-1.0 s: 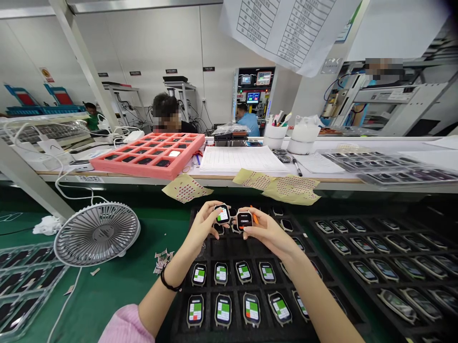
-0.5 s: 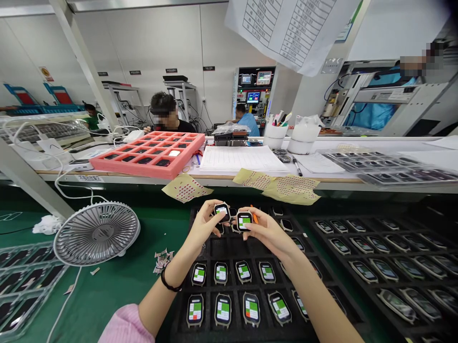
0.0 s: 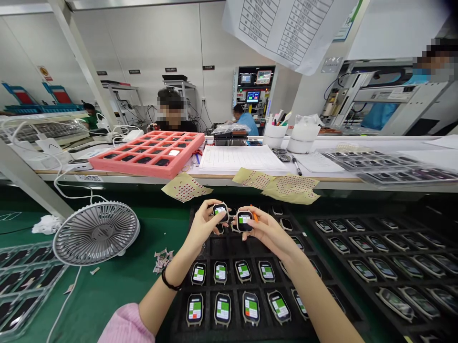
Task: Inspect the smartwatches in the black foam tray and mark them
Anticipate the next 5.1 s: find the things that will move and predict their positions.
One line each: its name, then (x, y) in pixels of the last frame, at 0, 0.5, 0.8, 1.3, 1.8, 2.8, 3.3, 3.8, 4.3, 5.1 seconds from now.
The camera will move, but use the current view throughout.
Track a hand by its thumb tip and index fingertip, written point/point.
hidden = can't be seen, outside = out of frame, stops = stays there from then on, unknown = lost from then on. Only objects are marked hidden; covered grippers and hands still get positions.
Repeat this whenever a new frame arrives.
left hand: (228, 210)/(221, 205) (224, 207)/(222, 203) (223, 206)/(222, 203) (227, 211)/(222, 203) (224, 207)/(221, 201) (226, 210)/(221, 202) (224, 207)/(224, 205) (227, 213)/(223, 201) (219, 204)/(216, 204) (225, 213)/(221, 200)

